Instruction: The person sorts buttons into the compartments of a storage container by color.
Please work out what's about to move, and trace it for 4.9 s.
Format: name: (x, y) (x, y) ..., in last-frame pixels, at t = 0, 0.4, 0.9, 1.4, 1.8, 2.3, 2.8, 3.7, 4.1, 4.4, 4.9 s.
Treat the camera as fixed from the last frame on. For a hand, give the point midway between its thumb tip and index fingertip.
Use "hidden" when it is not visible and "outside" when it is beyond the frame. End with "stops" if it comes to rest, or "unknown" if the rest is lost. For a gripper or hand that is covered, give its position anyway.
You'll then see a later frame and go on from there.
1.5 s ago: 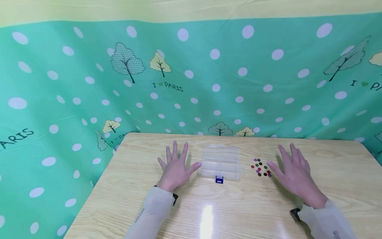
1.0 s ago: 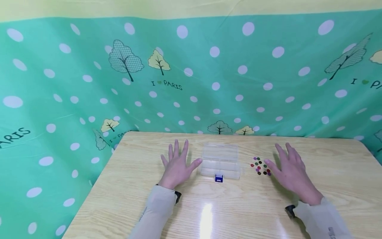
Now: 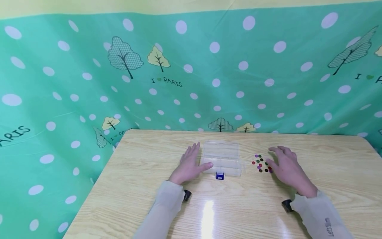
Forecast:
green button: (266, 164) (266, 164) (266, 163) (266, 164) (267, 163) (267, 163) (267, 163) (265, 161) (263, 161) (261, 160) (257, 159)
left hand: (203, 153) (206, 154) (209, 156) (210, 158) (210, 160) unknown
right hand: (268, 155) (266, 160) (266, 164) (267, 165) (267, 166) (267, 166) (268, 166) (266, 165) (264, 164) (262, 163) (258, 161)

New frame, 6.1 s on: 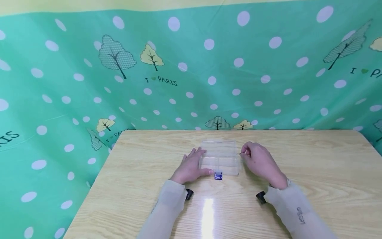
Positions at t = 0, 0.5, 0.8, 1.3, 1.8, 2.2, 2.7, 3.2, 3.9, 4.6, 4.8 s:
green button: (241, 153) (235, 155) (234, 156) (232, 158) (232, 160) (231, 161) (232, 162) stops
right hand: (242, 155) (236, 157) (235, 157) (232, 159) (232, 161) (232, 161) (232, 161) (234, 159) (253, 150) (257, 150) (257, 151)

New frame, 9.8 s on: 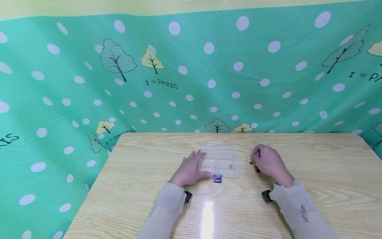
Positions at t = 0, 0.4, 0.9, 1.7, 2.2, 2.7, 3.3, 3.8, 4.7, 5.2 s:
green button: (252, 155) (251, 155) (246, 155) (242, 156) (237, 156) (235, 157) (232, 158) (232, 159) (233, 162) (233, 163)
right hand: (252, 156) (251, 157) (247, 158) (242, 157) (238, 158) (234, 159) (232, 159) (231, 160) (232, 160) (235, 159)

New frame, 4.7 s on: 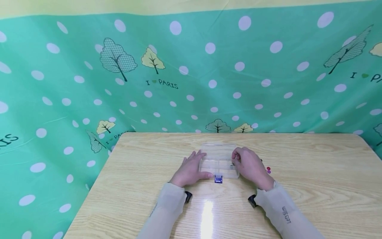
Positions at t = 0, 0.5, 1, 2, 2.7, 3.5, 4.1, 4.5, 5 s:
right hand: (232, 161) (236, 159) (243, 157) (255, 157) (254, 160) (256, 163) stops

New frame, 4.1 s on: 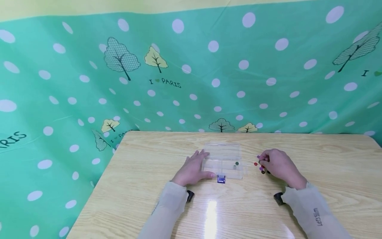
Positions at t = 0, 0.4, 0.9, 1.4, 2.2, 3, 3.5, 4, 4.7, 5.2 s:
green button: (260, 162) (260, 161) (260, 161) (260, 161) (260, 161) (259, 160) (257, 159) (254, 158) (249, 157) (245, 157)
right hand: (260, 163) (260, 164) (261, 164) (260, 164) (261, 164) (259, 163) (258, 161) (256, 160) (251, 159) (247, 159)

